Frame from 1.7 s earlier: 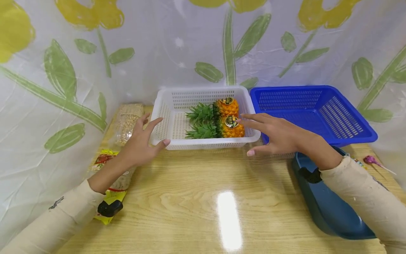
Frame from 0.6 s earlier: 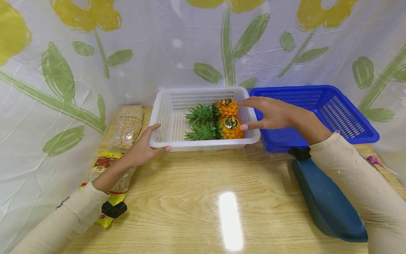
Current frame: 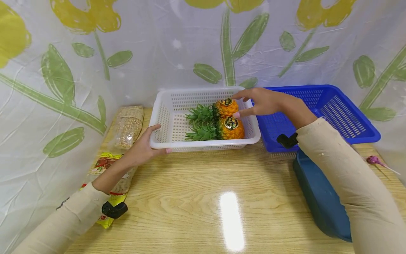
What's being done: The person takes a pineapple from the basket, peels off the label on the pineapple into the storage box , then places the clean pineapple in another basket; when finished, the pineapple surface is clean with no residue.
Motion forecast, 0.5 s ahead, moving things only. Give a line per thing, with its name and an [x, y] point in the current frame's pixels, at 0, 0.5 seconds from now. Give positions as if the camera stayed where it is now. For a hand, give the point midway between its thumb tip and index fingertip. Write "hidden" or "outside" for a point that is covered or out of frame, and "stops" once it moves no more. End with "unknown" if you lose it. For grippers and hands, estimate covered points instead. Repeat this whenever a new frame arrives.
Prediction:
right hand: [227, 107] [222, 95]

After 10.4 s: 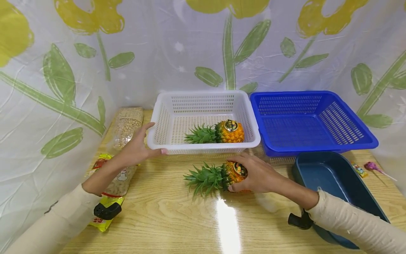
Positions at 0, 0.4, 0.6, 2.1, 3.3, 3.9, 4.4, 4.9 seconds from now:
left hand: [157, 135] [154, 131] [161, 135] [205, 173] [206, 178] stops
right hand: [223, 172] [223, 172] [222, 172] [225, 172] [231, 166] [237, 166] stops

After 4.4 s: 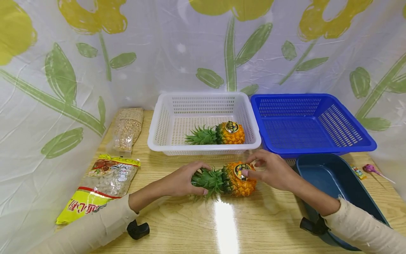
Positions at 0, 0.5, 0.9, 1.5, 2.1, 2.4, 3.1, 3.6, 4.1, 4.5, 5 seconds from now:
round black and yellow label: [242, 171] [242, 172] [242, 170] [247, 166] [266, 170] [278, 171] [299, 173] [311, 171] [309, 174] [307, 174] [305, 173]
right hand: [239, 168] [240, 168] [242, 167] [247, 167] [261, 165] [272, 165] [295, 166] [308, 166] [304, 169] stops

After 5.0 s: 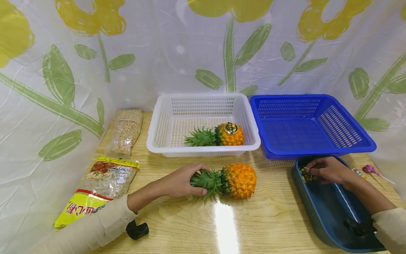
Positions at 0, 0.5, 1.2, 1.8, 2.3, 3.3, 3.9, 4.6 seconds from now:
right hand: [301, 169] [302, 168] [305, 168] [287, 171] [264, 170] [229, 169] [221, 174] [223, 176]

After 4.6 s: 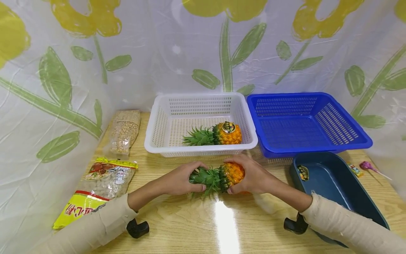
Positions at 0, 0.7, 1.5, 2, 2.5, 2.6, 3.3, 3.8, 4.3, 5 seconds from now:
small pineapple with green crown: [223, 179] [222, 179] [228, 180] [237, 179] [245, 176] [248, 174] [266, 159] [275, 142] [284, 126] [288, 108]
left hand: [204, 177] [204, 179] [203, 176] [199, 170] [193, 159] [192, 156] [189, 144] [189, 151] stops
right hand: [221, 175] [222, 176] [229, 175] [236, 175] [245, 171] [247, 169] [265, 155] [275, 140] [282, 123] [287, 105]

